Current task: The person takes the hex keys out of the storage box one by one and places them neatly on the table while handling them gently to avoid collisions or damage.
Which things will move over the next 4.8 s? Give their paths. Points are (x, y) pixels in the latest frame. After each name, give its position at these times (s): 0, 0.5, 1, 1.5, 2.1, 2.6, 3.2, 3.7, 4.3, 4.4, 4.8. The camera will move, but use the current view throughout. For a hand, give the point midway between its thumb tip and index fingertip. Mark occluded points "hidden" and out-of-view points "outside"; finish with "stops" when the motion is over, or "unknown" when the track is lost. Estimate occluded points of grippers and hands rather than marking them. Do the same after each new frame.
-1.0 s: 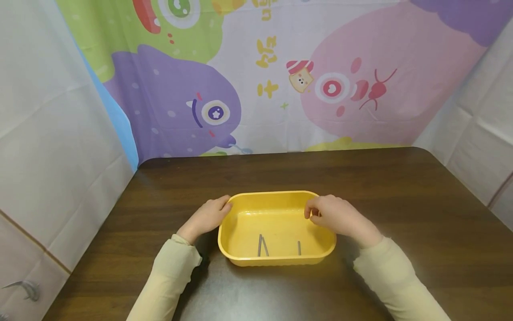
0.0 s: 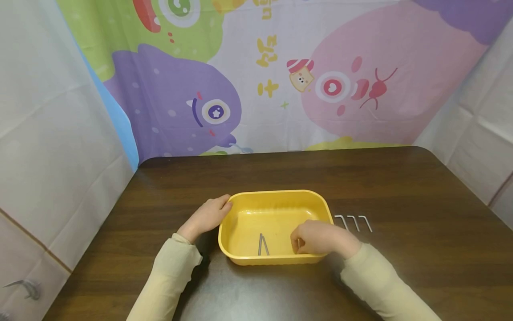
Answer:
silver L-shaped hex key: hidden hidden hidden hidden hidden (294, 242) (295, 239) (294, 236) (297, 233) (296, 232) (295, 228)
right hand: (296, 245) (300, 244) (301, 242) (300, 242) (299, 241) (297, 237) (293, 232) (296, 230) (294, 229) (293, 228) (293, 223)

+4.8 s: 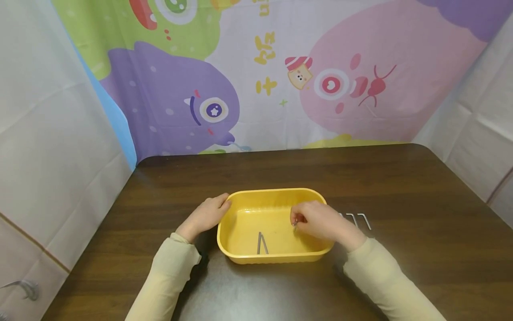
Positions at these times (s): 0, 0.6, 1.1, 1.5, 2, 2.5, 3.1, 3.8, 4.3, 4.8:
silver L-shaped hex key: (294, 226) (304, 216) (322, 203) (337, 198) (353, 207) (362, 212) (369, 217) (374, 220) (377, 221) (378, 221)
right hand: (292, 222) (300, 211) (315, 195) (329, 190) (342, 196) (351, 201) (356, 205) (362, 211) stops

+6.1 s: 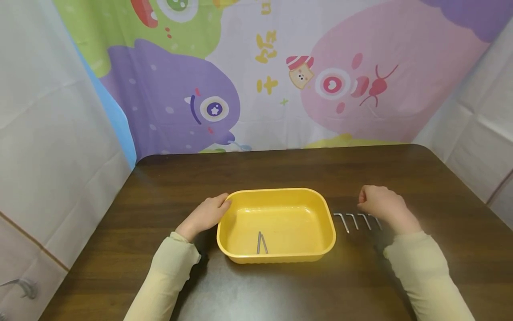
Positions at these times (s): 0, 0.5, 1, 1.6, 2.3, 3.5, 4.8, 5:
silver L-shaped hex key: (265, 243) (265, 243) (265, 243) (265, 243) (265, 243) hidden (273, 239) (275, 230)
right hand: (352, 202) (337, 201) (318, 201) (294, 219) (272, 236) (274, 244) (273, 234) (275, 227)

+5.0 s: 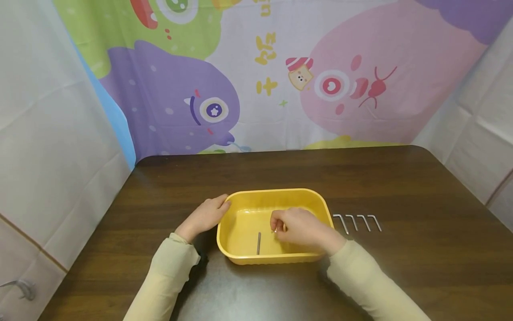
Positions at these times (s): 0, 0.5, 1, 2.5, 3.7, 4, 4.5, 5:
silver L-shaped hex key: (274, 231) (286, 219) (299, 209) (368, 209) (387, 223) (390, 225) stops
right hand: (274, 228) (285, 214) (297, 206) (356, 197) (372, 210) (376, 212) (379, 213) (380, 213)

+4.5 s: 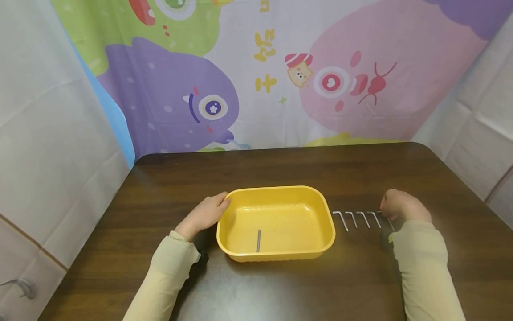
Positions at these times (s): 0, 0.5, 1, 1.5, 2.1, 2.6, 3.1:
right hand: (379, 210) (380, 210) (380, 209) (374, 199) (335, 196) (309, 201) (282, 214)

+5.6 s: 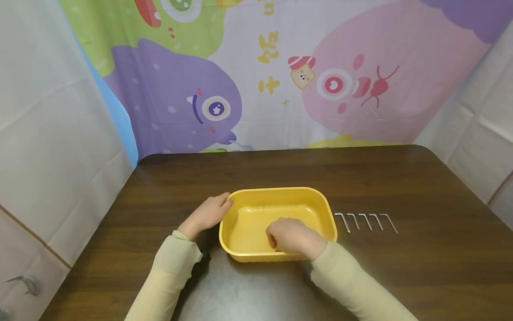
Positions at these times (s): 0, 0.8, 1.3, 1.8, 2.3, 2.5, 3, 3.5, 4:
silver L-shaped hex key: hidden hidden hidden hidden (277, 241) (284, 230) (304, 218) (341, 204) hidden
right hand: (275, 239) (277, 239) (276, 238) (278, 240) (279, 235) (286, 226) (304, 204) (329, 191) unknown

